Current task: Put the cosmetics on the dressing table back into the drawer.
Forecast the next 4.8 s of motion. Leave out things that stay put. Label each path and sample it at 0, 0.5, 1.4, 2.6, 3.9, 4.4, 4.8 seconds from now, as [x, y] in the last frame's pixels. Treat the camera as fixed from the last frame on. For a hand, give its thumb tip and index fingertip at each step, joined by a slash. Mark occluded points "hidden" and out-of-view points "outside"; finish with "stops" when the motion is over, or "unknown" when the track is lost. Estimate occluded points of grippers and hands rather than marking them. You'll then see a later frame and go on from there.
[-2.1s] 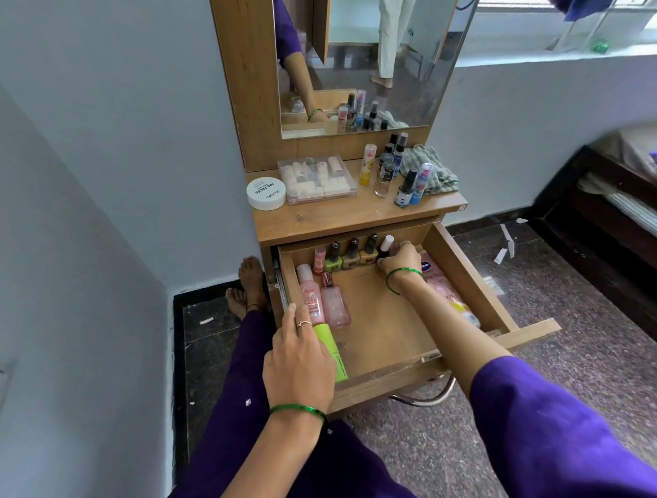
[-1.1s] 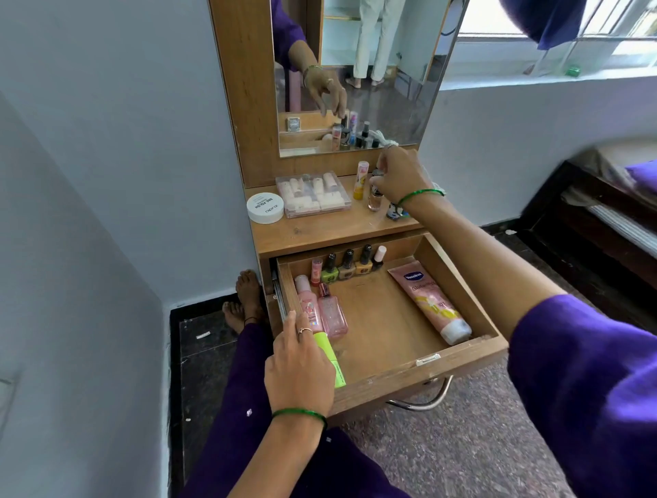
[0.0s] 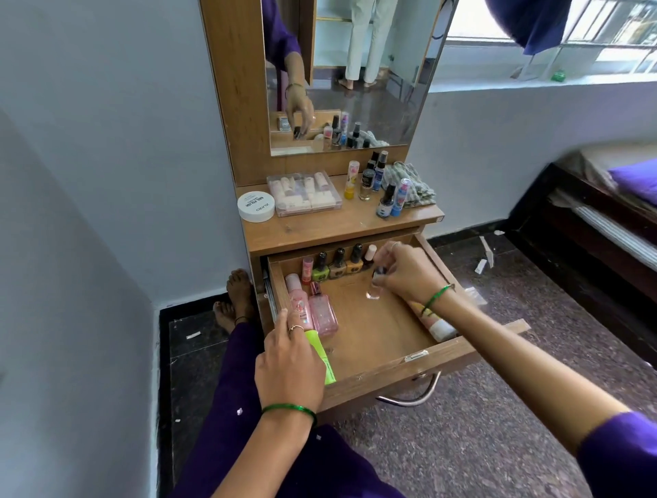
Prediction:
clear pink nail polish bottle with dark cap: [376, 284] [332, 278] [327, 280] stops
yellow and pink lip balm tube: [351, 180] [351, 180] [351, 180] [362, 201] [338, 274] stops
right hand: [373, 279]/[374, 263] [333, 279]/[332, 270] [362, 185]/[355, 179] [382, 200]/[375, 185] [341, 270]/[332, 262] [404, 181]/[395, 172] [406, 192]/[399, 176]

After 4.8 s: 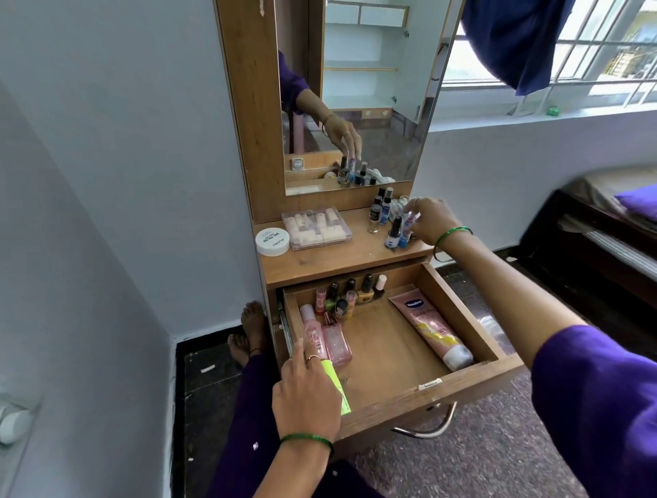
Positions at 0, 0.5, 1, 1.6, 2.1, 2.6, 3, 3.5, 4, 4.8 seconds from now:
blue and pink lip balm tube: [407, 230] [409, 263] [361, 301] stops
white-labelled nail polish bottle with black cap: [393, 234] [393, 234] [393, 234] [393, 234] [393, 234] [393, 234] [393, 234] [393, 234] [394, 261] [368, 301]
right hand: [411, 225]/[405, 210] [420, 254]/[410, 253] [370, 296]/[360, 290] [364, 296]/[357, 291] [364, 296]/[359, 289] [365, 298]/[362, 285] [396, 263]/[393, 252] [400, 232]/[395, 206] [405, 256]/[395, 252] [375, 296]/[367, 290]

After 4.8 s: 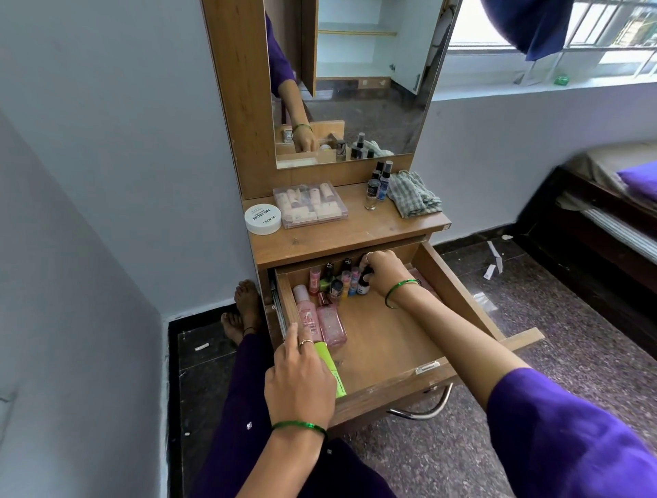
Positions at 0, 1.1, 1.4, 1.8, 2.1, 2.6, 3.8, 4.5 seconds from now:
clear perfume bottle with black label: [373, 189] [368, 197] [370, 192] [395, 213] [405, 280] [382, 282] [377, 277] [377, 277]
left hand: [313, 346]/[304, 315] [310, 351]/[300, 321] [315, 349]/[305, 319] [319, 356]/[311, 330] [318, 354]/[313, 332] [319, 354]/[312, 334] stops
right hand: [371, 276]/[363, 270] [368, 207]/[367, 185] [371, 191]/[373, 181] [388, 213]/[397, 201] [399, 284]/[406, 269] [377, 287]/[382, 269] [383, 285]/[388, 270] [388, 175]/[387, 158]

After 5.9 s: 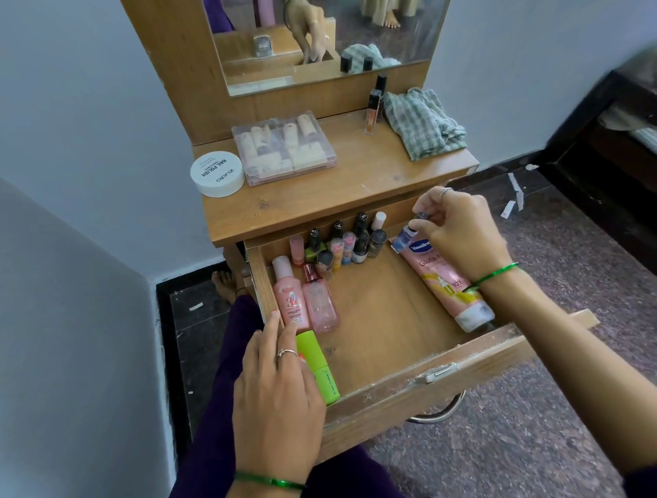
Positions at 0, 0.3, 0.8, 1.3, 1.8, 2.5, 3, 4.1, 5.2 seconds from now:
blue spray bottle with silver cap: [408, 235] [401, 221] [392, 226] [393, 218] stops
peach lip gloss with black cap: [372, 111] [372, 111] [372, 111] [372, 111] [372, 111] [372, 111] [368, 120] [383, 285] [380, 289]
left hand: [302, 355]/[294, 317] [302, 354]/[295, 316] [301, 356]/[296, 321] [302, 353]/[295, 316] [303, 352]/[296, 312] [301, 352]/[291, 309] [302, 358]/[296, 321] [302, 355]/[295, 316] [301, 378]/[298, 338]
right hand: [413, 222]/[417, 214] [408, 211]/[409, 203] [397, 215]/[401, 207] [390, 216]/[399, 207] [415, 212]/[415, 203] [372, 121]/[373, 88] [374, 109]/[376, 94] [381, 286]/[381, 280] [371, 287]/[370, 283]

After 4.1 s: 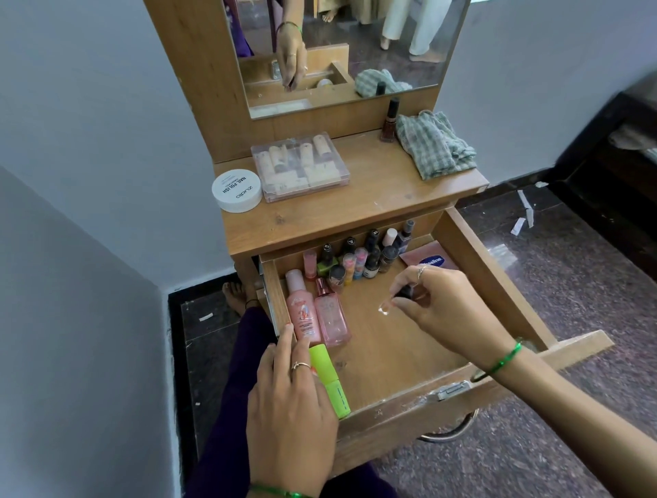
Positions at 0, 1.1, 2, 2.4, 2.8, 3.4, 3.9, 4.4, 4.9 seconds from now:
peach lip gloss with black cap: [395, 301] [391, 304] [383, 299] [386, 298] [378, 291] [347, 287] stops
clear plastic box of false nails: [300, 166] [300, 166] [300, 166] [300, 166] [300, 166] [300, 166] [300, 166] [300, 166] [294, 152]
left hand: [315, 368]/[308, 330] [312, 391]/[310, 352] [309, 374]/[306, 351] [314, 398]/[309, 355] [311, 395]/[307, 352] [314, 391]/[308, 349] [319, 405]/[308, 356] [316, 394]/[310, 351] [316, 398]/[310, 353]
right hand: [393, 302]/[392, 296] [382, 303]/[382, 298] [377, 302]/[374, 291] [378, 305]/[377, 298] [371, 303]/[375, 290] [347, 300]/[347, 288] [372, 253]/[374, 251] [330, 163]/[332, 172] [324, 137]/[333, 142]

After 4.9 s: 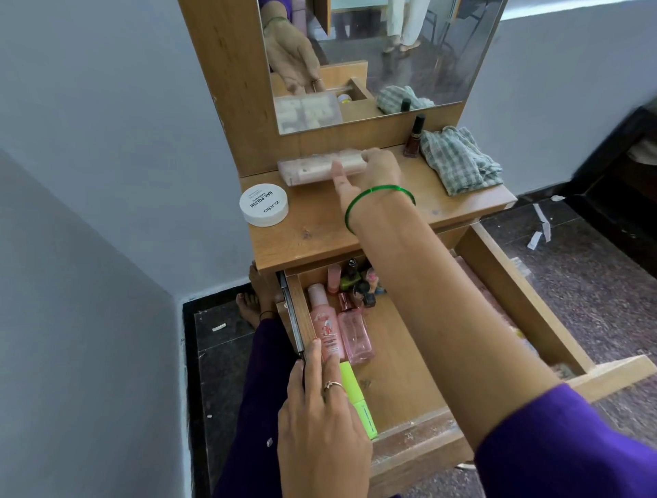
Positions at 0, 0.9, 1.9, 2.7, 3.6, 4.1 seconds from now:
clear plastic box of false nails: [322, 167] [493, 283] [427, 338] [415, 343] [434, 361] [434, 361]
left hand: [342, 419]/[335, 371] [346, 392]/[336, 343] [342, 390]/[334, 347] [340, 389]/[333, 349] [345, 386]/[335, 336] [345, 405]/[336, 360]
right hand: [355, 154]/[361, 158] [537, 269]/[535, 270] [457, 338]/[462, 337] [380, 368]/[393, 304] [273, 223]/[289, 178] [246, 216]/[255, 185]

